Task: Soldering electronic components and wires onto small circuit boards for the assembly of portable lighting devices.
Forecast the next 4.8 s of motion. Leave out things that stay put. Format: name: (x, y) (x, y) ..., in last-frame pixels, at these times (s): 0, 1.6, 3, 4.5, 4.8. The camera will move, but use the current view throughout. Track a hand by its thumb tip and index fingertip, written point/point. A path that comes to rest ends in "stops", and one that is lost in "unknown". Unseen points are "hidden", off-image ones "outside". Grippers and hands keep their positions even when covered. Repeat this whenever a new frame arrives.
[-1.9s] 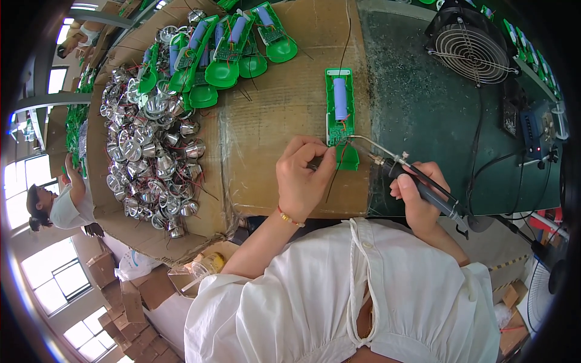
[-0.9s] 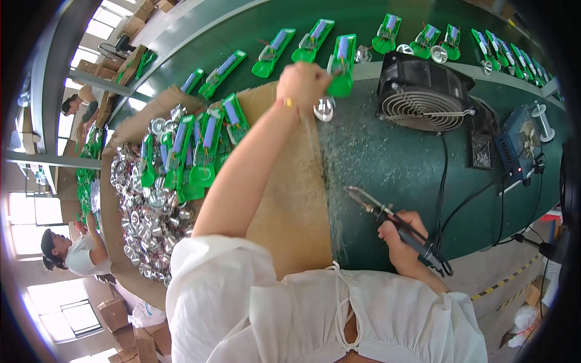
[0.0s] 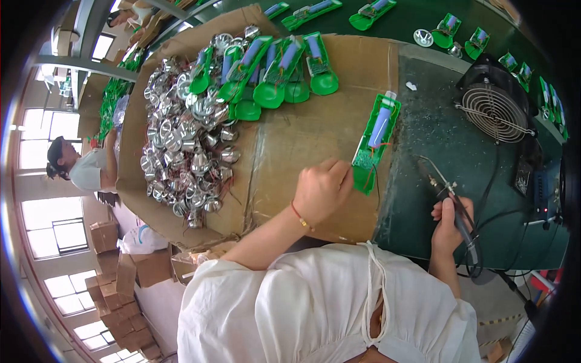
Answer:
soldering iron with solder feeder: (457, 213) (453, 218) (459, 213) (419, 250) (418, 251)
green lamp housing with battery: (375, 142) (358, 168) (364, 171) (365, 176) (365, 176)
small white plastic piece: (411, 86) (401, 93) (387, 134) (371, 134) (371, 134)
left hand: (349, 170)/(344, 172) (395, 96)/(398, 87) (383, 127)/(376, 120) (349, 203)/(344, 201) (352, 204)/(347, 204)
right hand: (447, 198)/(449, 195) (443, 197)/(447, 197) (453, 194)/(454, 192) (403, 240)/(411, 236) (400, 240)/(408, 236)

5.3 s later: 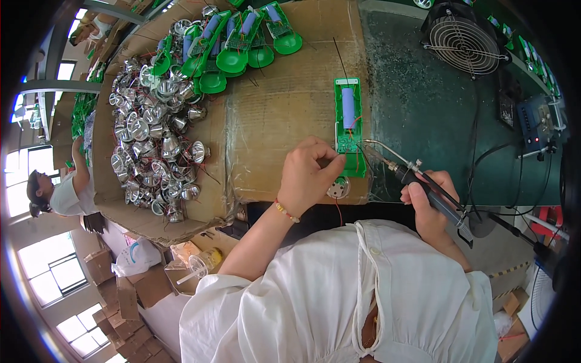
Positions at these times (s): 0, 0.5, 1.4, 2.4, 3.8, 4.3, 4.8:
soldering iron with solder feeder: (428, 192) (441, 185) (443, 163) (428, 144) (440, 162) (442, 159) (456, 147)
green lamp housing with battery: (350, 127) (350, 127) (350, 127) (350, 127) outside outside outside
green lamp housing with battery: outside outside outside outside outside outside (339, 74)
silver reflector with wires: hidden hidden (318, 133) (327, 117) (344, 1) outside outside
left hand: (340, 156)/(334, 159) (343, 158)/(338, 159) (311, 108)/(311, 110) (344, 110)/(339, 115) outside outside (306, 102)/(304, 95)
right hand: (413, 183)/(420, 175) (429, 177)/(435, 171) (430, 151)/(436, 145) (409, 131)/(415, 126) (420, 150)/(430, 145) (426, 146)/(433, 145) (446, 128)/(448, 126)

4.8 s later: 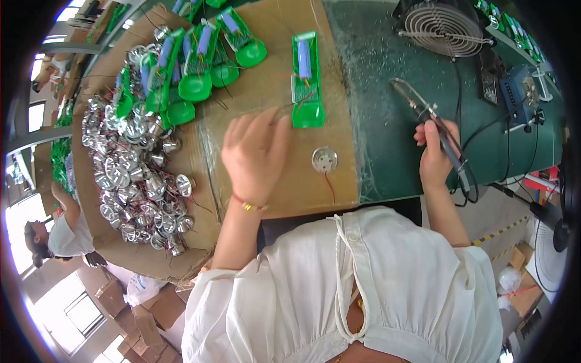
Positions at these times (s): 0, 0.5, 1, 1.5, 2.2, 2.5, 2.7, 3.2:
soldering iron with solder feeder: (442, 139) (444, 144) (439, 142) (411, 137) (406, 136) (415, 136) (420, 138) (404, 134)
silver reflector with wires: (324, 160) (306, 173) (296, 150) (286, 126) (291, 127) (289, 126) (289, 130) (283, 126)
left hand: (281, 122)/(278, 115) (323, 191)/(329, 184) (285, 99)/(279, 102) (303, 111)/(299, 114) (307, 114)/(303, 117) (308, 114)/(302, 118) (311, 116)/(301, 105) (300, 111)/(295, 114)
right hand: (430, 121)/(432, 118) (432, 125)/(434, 117) (427, 125)/(428, 119) (388, 128)/(392, 118) (381, 126)/(386, 121) (394, 125)/(396, 119) (397, 125)/(400, 118) (379, 124)/(382, 118)

